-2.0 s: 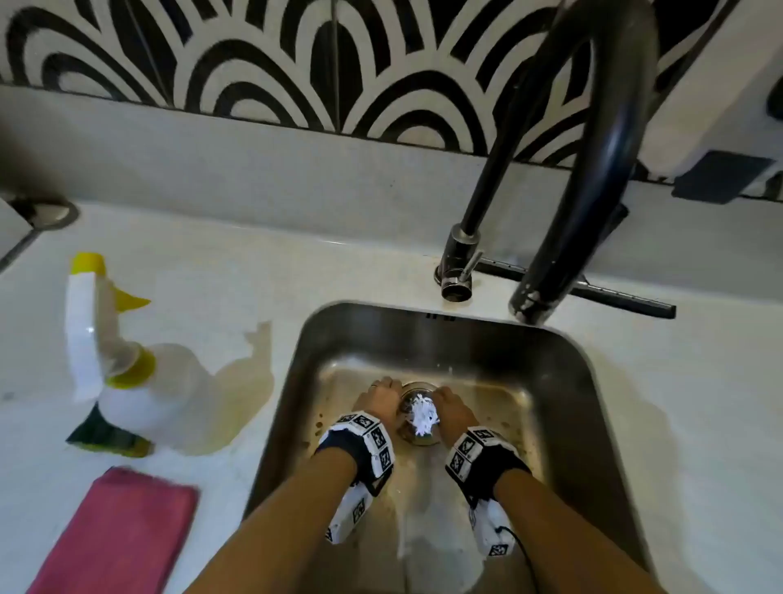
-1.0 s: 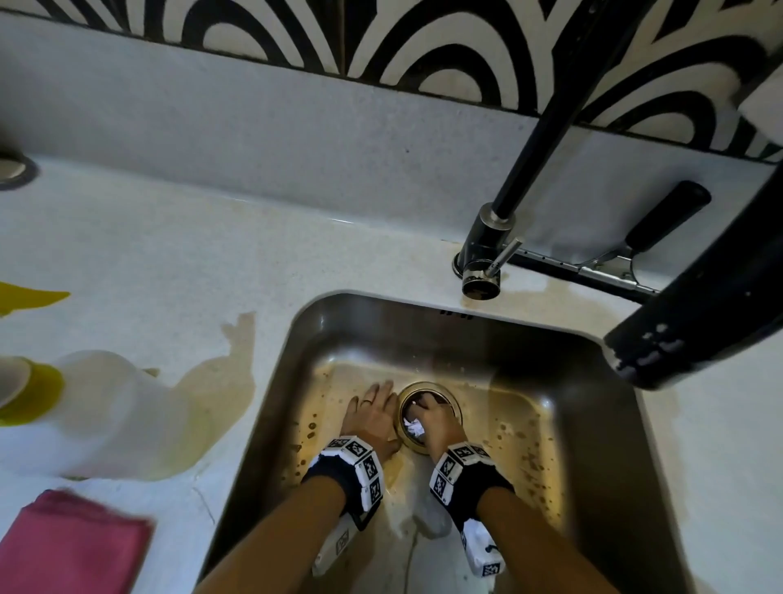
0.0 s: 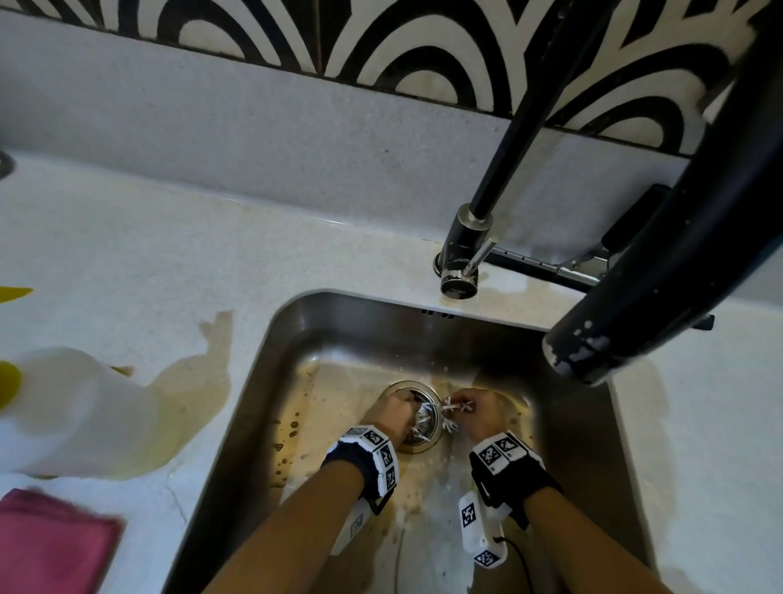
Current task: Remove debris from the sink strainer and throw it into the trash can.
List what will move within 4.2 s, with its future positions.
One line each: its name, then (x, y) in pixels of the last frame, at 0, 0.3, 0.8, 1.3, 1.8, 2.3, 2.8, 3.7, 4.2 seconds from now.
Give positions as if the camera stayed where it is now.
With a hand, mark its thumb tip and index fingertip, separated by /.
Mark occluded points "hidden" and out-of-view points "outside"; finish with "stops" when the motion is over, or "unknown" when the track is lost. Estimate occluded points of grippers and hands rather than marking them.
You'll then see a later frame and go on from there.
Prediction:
small bunch of white paper shreds: (423, 419) (425, 415) (419, 418) (395, 404) (422, 409) (422, 410) (424, 412) (424, 403) (422, 405)
left hand: (408, 419)/(414, 408) (418, 432)/(418, 405) (419, 440)/(417, 426) (386, 405)/(401, 405) (414, 417)/(408, 399) (423, 425)/(417, 413) (414, 433)/(417, 432) (435, 414)/(429, 407) (432, 415)/(436, 414)
right hand: (441, 413)/(444, 404) (444, 413)/(446, 404) (440, 417)/(444, 408) (439, 416)/(443, 406) (437, 418)/(441, 408) (439, 421)/(443, 410) (459, 422)/(461, 412) stops

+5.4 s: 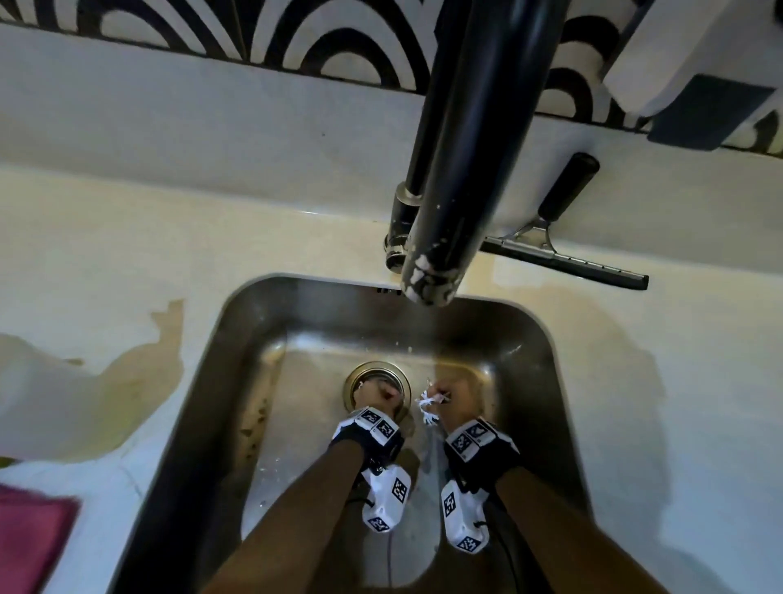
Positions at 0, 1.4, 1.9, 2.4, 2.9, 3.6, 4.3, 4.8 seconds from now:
clump of white paper shreds: (429, 405) (445, 398) (449, 402) (451, 399) (454, 405) (453, 408) (468, 424) (464, 427)
left hand: (398, 396)/(396, 400) (367, 383)/(367, 376) (379, 381)/(372, 363) (336, 354)/(341, 352) (342, 389)/(352, 380) (346, 381)/(352, 365) (428, 384)/(438, 379) (422, 391)/(429, 374)
right hand: (427, 410)/(425, 408) (436, 399)/(440, 390) (439, 403)/(444, 394) (446, 402)/(449, 396) (445, 408)/(451, 396) (444, 410)/(450, 400) (465, 425)/(467, 419) (465, 428)/(461, 425)

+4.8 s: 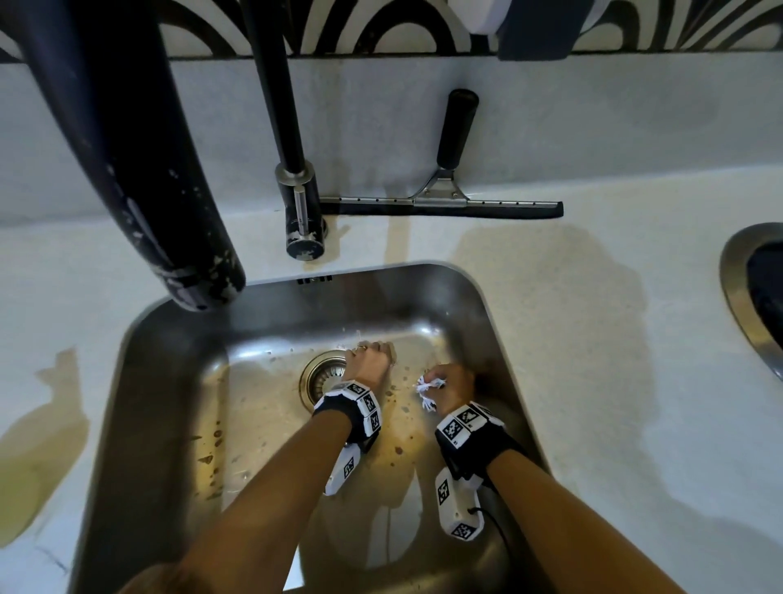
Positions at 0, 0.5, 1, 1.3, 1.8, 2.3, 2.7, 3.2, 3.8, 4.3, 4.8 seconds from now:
clump of white paper shreds: (426, 391) (426, 397) (446, 461) outside outside outside outside outside stops
small bunch of white paper shreds: (385, 369) (381, 385) (405, 439) (499, 553) hidden hidden hidden hidden hidden outside hidden
left hand: (378, 368)/(383, 349) (366, 384)/(377, 383) (414, 450)/(419, 445) (509, 578)/(508, 556) outside outside outside outside/(588, 583) (577, 592)/outside outside outside
right hand: (426, 392)/(422, 390) (431, 392)/(418, 394) (436, 449)/(443, 430) (521, 571)/(537, 545) outside outside outside outside outside outside outside

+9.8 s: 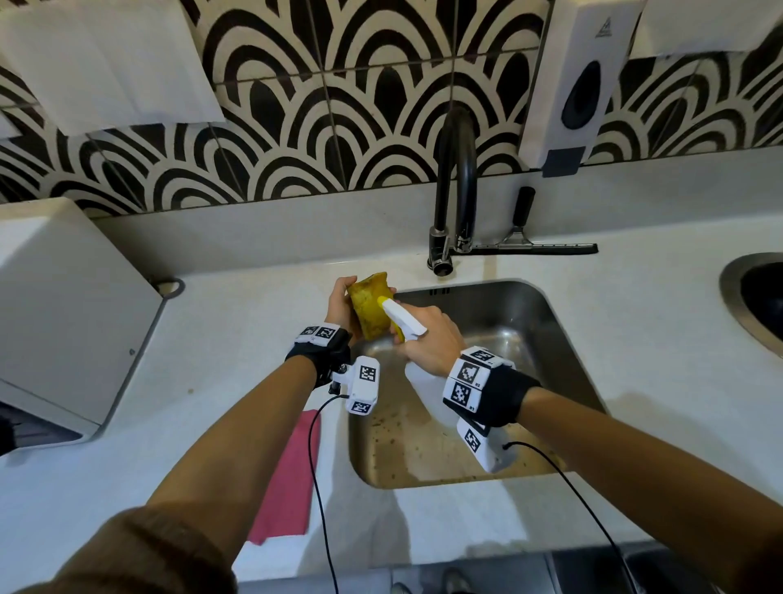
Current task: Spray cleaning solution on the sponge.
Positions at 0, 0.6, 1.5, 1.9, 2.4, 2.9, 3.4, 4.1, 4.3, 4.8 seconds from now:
white spray bottle with yellow nozzle: (426, 366) (434, 364) (446, 388) (433, 376) (439, 382) (437, 396) (430, 382) (434, 391) (431, 386) (416, 355)
yellow and green sponge: (371, 304) (369, 304) (365, 300) (367, 302) (367, 300) (367, 301) (363, 304) (363, 298) (363, 300) (354, 304)
left hand: (358, 278)/(393, 284) (352, 276)/(385, 278) (349, 272)/(380, 274) (351, 275)/(384, 277) (350, 273)/(383, 275) (348, 275)/(381, 276) (346, 277)/(380, 279) (343, 272)/(376, 272) (344, 274)/(376, 274) (334, 276)/(368, 277)
right hand: (403, 347)/(397, 335) (412, 347)/(406, 330) (421, 373)/(418, 355) (410, 360)/(405, 343) (415, 365)/(410, 349) (413, 375)/(409, 362) (407, 361)/(402, 347) (411, 370)/(407, 359) (409, 366)/(404, 353) (393, 338)/(387, 319)

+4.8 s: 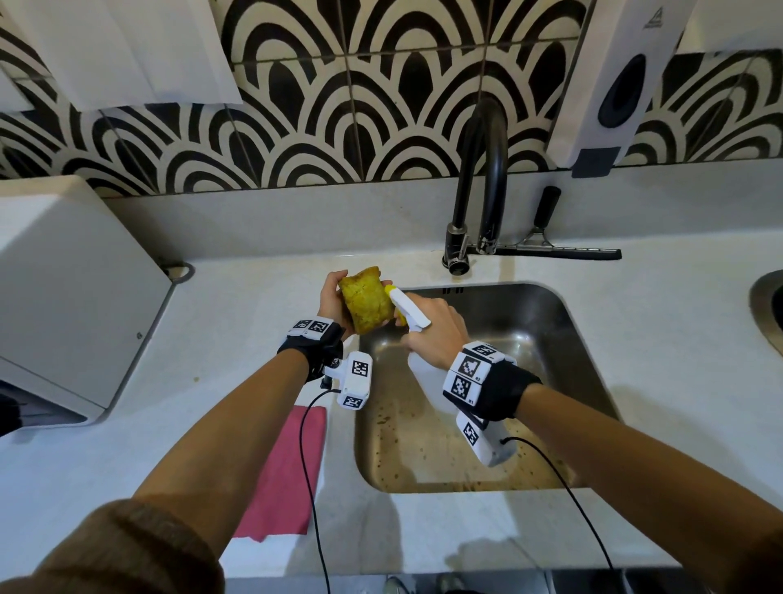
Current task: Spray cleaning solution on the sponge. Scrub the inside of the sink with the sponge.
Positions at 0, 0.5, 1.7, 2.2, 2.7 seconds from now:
white spray bottle with yellow nozzle: (429, 359) (339, 322) (304, 320) stops
yellow and green sponge: (366, 300) (277, 318) (317, 406) (407, 366) (422, 336)
left hand: (348, 271)/(382, 274) (267, 290)/(286, 294) (303, 371)/(327, 381) (388, 326)/(404, 347) (367, 314)/(353, 314)
right hand: (406, 339)/(400, 319) (315, 301)/(317, 273) (364, 368)/(367, 355) (403, 361)/(400, 348) (425, 328)/(420, 338)

